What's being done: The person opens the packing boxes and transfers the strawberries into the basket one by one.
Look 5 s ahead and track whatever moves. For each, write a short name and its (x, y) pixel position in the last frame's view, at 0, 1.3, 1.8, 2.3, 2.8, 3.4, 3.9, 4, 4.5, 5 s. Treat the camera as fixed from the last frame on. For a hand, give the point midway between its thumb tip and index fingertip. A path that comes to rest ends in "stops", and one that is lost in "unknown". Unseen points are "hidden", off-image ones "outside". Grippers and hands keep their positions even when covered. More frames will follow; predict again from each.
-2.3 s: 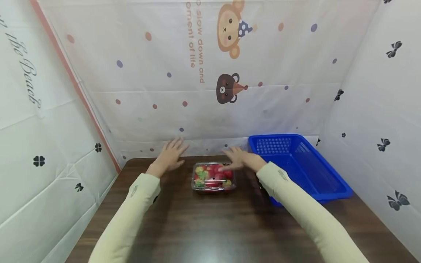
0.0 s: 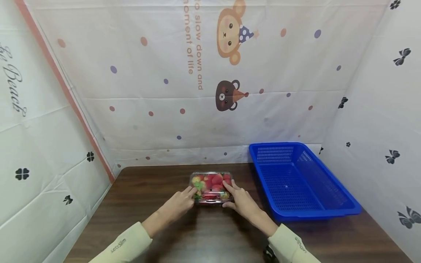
left hand: (191, 202) (192, 192) (190, 190) (189, 191) (187, 192) (188, 193) (189, 194) (189, 194) (190, 194) (190, 189)
right hand: (223, 194) (233, 198) (233, 201) (231, 204) (229, 200) (230, 201) (231, 201) (231, 202) (233, 198) (234, 162)

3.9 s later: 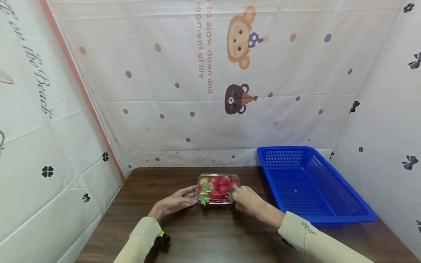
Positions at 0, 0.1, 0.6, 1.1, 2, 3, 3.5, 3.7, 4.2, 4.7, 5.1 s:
small red strawberry: hidden hidden hidden (225, 189) (226, 189) (251, 147) (279, 159) (282, 173) (283, 181) stops
left hand: (198, 195) (197, 196) (199, 195) (199, 190) (202, 179) stops
right hand: (239, 203) (239, 204) (241, 200) (242, 164) (225, 191) (251, 152) (280, 168) (282, 177) (286, 186) (272, 147) (230, 158)

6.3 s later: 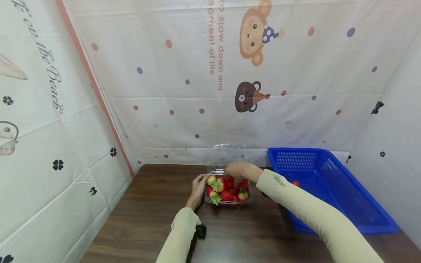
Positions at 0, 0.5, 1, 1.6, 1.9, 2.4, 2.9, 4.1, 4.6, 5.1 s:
red strawberry with pale shoulder: (232, 180) (231, 168) (284, 145) (307, 188) (297, 185) (289, 187) stops
large leafy strawberry: (218, 186) (218, 186) (218, 186) (218, 186) (218, 186) (218, 186) (218, 186) (229, 166) (278, 146) (310, 188)
right hand: (232, 187) (231, 173) (283, 150) (308, 183) (299, 183) (291, 165) (237, 170) (229, 167) (283, 151) (315, 188)

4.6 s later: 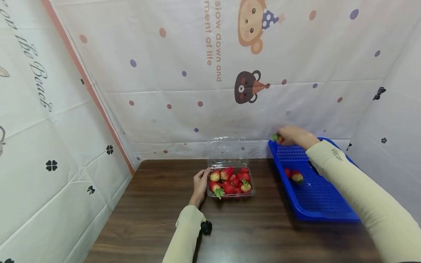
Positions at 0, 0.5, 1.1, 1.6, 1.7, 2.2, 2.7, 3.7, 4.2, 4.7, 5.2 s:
large leafy strawberry: (280, 138) (314, 180) (302, 175) (299, 173) stops
round red strawberry: (245, 177) (245, 177) (245, 177) (245, 177) (245, 177) (244, 177) (242, 178) (272, 140) (312, 153) (314, 172) (307, 177)
right hand: (285, 142) (318, 179) (300, 174) (268, 144) (261, 148) (245, 180) (245, 181) (272, 144) (313, 159) (313, 175) (306, 178)

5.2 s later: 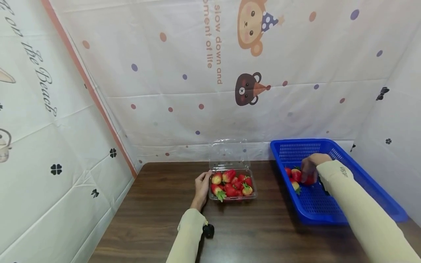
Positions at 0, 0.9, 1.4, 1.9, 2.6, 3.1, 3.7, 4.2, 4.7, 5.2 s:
round red strawberry: (309, 179) hidden hidden hidden (301, 191) stops
small dark red strawberry: (242, 178) (242, 178) (242, 177) (243, 176) (294, 146) (310, 172) (302, 178) (303, 185) stops
right hand: (308, 180) (248, 168) (248, 184) (248, 179) (296, 152) (314, 177) (305, 180) (266, 159) (248, 192) (246, 195)

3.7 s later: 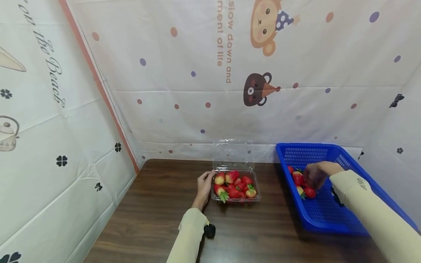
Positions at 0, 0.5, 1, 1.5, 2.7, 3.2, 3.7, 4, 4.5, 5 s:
small dark red strawberry: (310, 183) (315, 192) stops
yellow-topped strawberry: (251, 192) (251, 192) (250, 191) (249, 192) hidden (308, 176) (306, 186) stops
right hand: (312, 185) (272, 162) (253, 195) (251, 198) unknown

